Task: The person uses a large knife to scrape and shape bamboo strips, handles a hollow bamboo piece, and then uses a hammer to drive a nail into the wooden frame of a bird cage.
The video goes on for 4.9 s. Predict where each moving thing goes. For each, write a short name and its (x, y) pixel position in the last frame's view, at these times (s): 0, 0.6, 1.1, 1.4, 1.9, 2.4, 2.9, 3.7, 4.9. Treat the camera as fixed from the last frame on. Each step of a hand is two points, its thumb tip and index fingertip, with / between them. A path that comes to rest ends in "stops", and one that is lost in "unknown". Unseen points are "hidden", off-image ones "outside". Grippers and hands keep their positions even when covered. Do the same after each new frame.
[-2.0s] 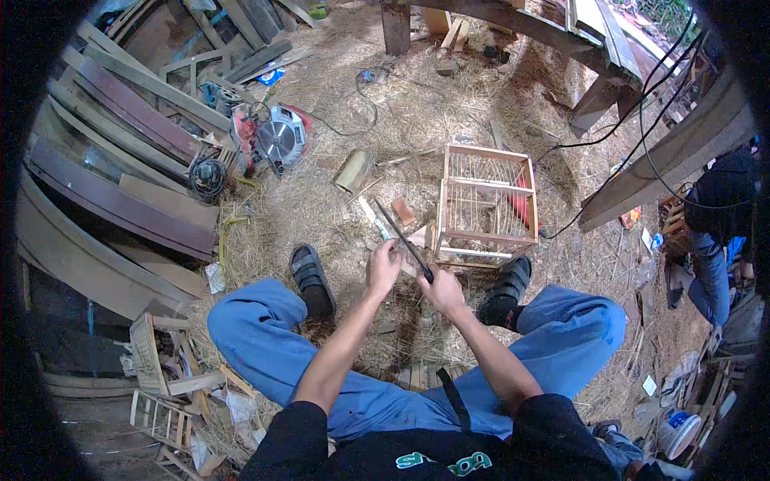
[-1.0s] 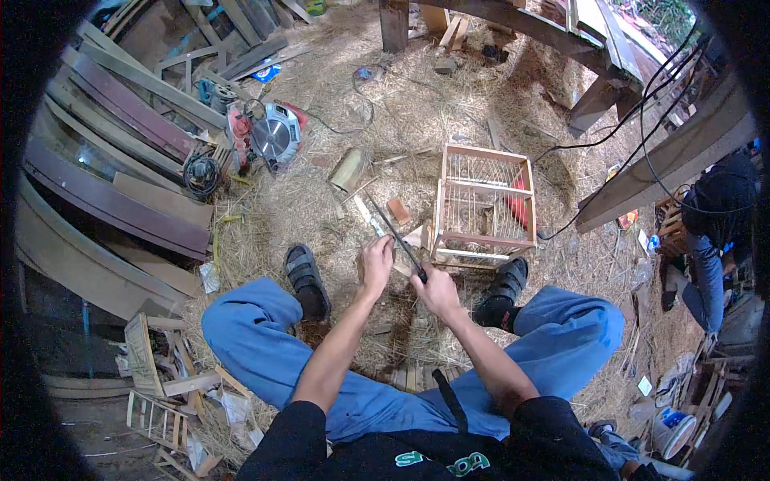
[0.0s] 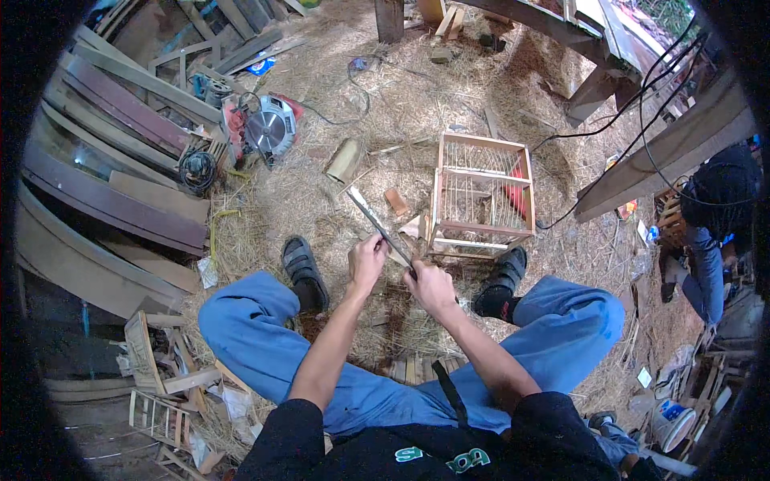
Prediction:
large knife with black handle: (385, 236) (388, 236) (387, 236) (388, 236) (399, 235) (409, 223) (410, 218) (409, 217) (415, 222)
thin bamboo strip: (383, 243) (383, 242) (382, 242) (383, 241) (394, 232) (403, 222) (405, 219) (404, 217) (412, 221)
left hand: (384, 242)/(382, 240) (385, 241)/(381, 239) (384, 240)/(380, 239) (385, 241)/(381, 240) (389, 234)/(390, 230) (396, 223)/(397, 219) (399, 219)/(400, 216) (397, 219)/(398, 217) (406, 222)/(408, 213)
right hand: (405, 273)/(416, 274) (408, 271)/(420, 272) (406, 273)/(418, 272) (407, 273)/(418, 273) (414, 268)/(424, 268) (420, 260)/(430, 257) stops

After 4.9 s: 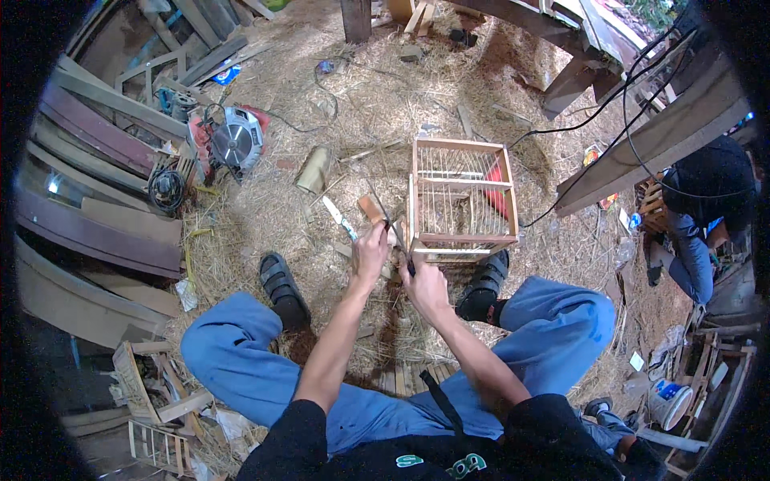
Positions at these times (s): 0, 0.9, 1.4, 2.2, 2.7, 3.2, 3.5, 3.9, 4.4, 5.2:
large knife with black handle: (392, 231) (390, 224) (392, 220) (392, 216) (391, 216) (393, 217) (394, 216) (398, 215) stops
right hand: (403, 266)/(412, 260) (401, 263)/(412, 262) (403, 261)/(413, 251) (412, 250)/(416, 250) stops

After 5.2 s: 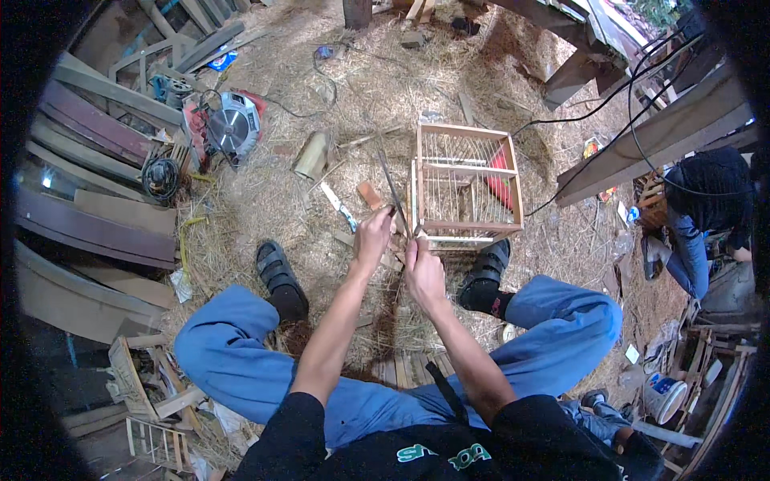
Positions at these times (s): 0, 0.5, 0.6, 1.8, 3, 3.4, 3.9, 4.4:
large knife with black handle: (401, 210) (393, 216) (392, 216) (394, 226) (382, 232) (413, 142) (363, 155) (387, 158)
thin bamboo strip: (393, 213) (390, 219) (388, 218) (385, 222) (367, 242) (362, 152) (363, 213) (375, 201)
left hand: (387, 214)/(389, 205) (382, 223)/(385, 215) (381, 222)/(384, 214) (382, 221)/(384, 212) (367, 244)/(362, 242) (365, 145)/(366, 140) (371, 189)/(378, 185) (383, 187)/(389, 185)
right hand: (412, 243)/(415, 245) (408, 253)/(414, 250) (408, 252)/(414, 254) (407, 251)/(412, 250) (397, 259)/(407, 259) (429, 198)/(446, 193) (418, 203)/(428, 186) (461, 175)/(471, 161)

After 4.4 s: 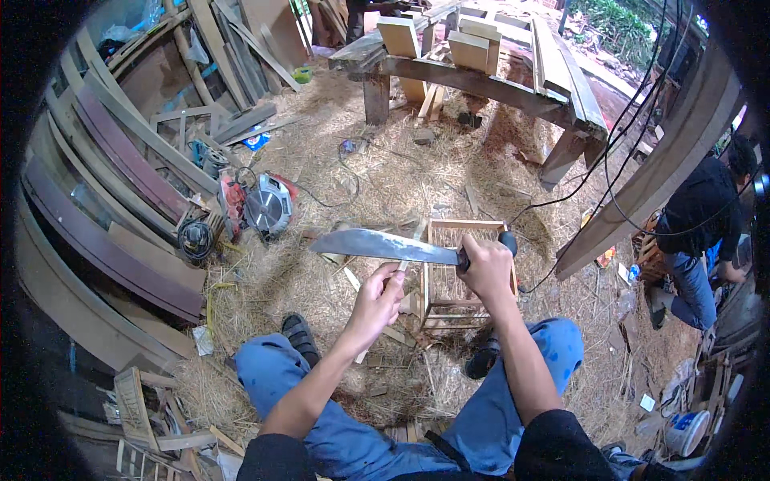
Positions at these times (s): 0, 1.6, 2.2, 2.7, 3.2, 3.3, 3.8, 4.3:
large knife with black handle: (403, 249) (414, 257) (405, 264) (413, 241) (439, 219) (442, 219) (461, 200) (442, 211)
thin bamboo strip: (395, 283) (395, 298) (402, 285) (403, 293) (398, 281) (399, 279) (421, 284) (414, 278)
left hand: (400, 272)/(405, 270) (391, 301)/(402, 313) (394, 296)/(398, 313) (397, 294)/(400, 315) (387, 297)/(390, 319) (387, 293)/(395, 313) (409, 303)/(421, 303) (411, 290)/(409, 271)
right hand: (462, 261)/(469, 249) (472, 267)/(472, 256) (461, 266)/(466, 262) (459, 272)/(464, 267) (474, 257)/(483, 254) (465, 258)/(476, 257) (443, 247)/(445, 247) (424, 279)/(425, 268)

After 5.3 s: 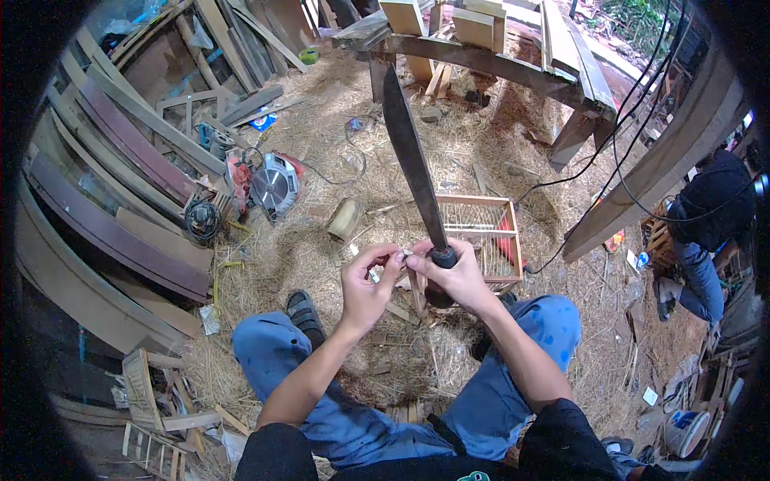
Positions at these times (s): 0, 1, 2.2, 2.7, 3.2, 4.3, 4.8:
large knife with black handle: (423, 192) (437, 200) (479, 193) (500, 188) (436, 211) (420, 225) (424, 221)
thin bamboo strip: (413, 279) (422, 311) (429, 294) (418, 247) (402, 262) (378, 244) (391, 273)
left hand: (398, 257)/(397, 251) (413, 264)/(408, 244) (416, 274)/(407, 250) (401, 269)/(401, 264) (392, 272)/(390, 262) (348, 229)/(350, 223) (383, 252)/(381, 240)
right hand: (409, 260)/(411, 253) (419, 246)/(419, 252) (447, 218)/(451, 228) (473, 206)/(471, 212) (435, 252)/(443, 247) (411, 256)/(417, 260) (421, 257)/(426, 249)

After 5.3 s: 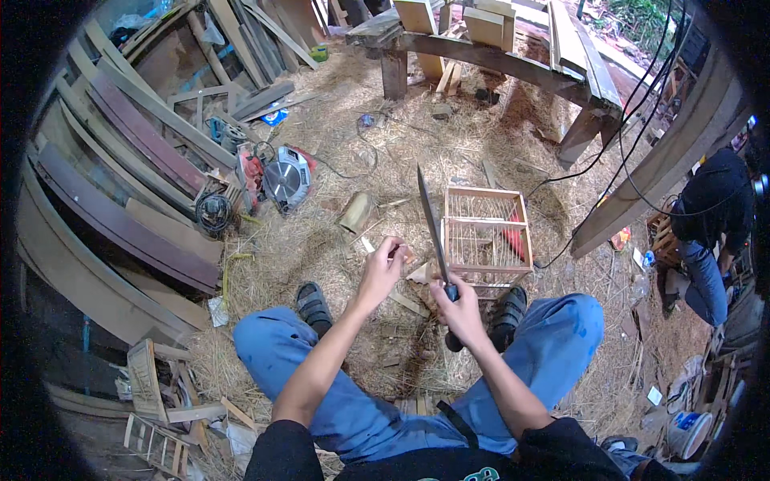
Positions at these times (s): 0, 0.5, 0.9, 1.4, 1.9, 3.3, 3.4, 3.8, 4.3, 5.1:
large knife with black handle: (438, 250) (432, 267) (434, 267) (420, 266) (422, 266) (409, 274) (405, 279) (383, 292) (385, 313) (371, 312)
thin bamboo strip: (403, 257) (401, 259) (422, 271) (415, 272) (418, 271) hidden hidden hidden hidden hidden
left hand: (402, 249)/(401, 245) (406, 253)/(404, 248) (416, 265)/(416, 263) (417, 268)/(420, 264) (419, 269)/(422, 264) (369, 292)/(369, 285) (361, 300)/(360, 292) (337, 323)/(338, 314) (334, 321)/(335, 314) (339, 278)/(339, 274)
right hand: (431, 288)/(434, 285) (424, 295)/(435, 287) (425, 300)/(436, 298) (421, 298)/(428, 297) (425, 296)/(432, 294) (403, 291)/(409, 294) (397, 292)/(403, 294) (382, 311)/(392, 303) (387, 334)/(399, 323) (367, 289)/(369, 270)

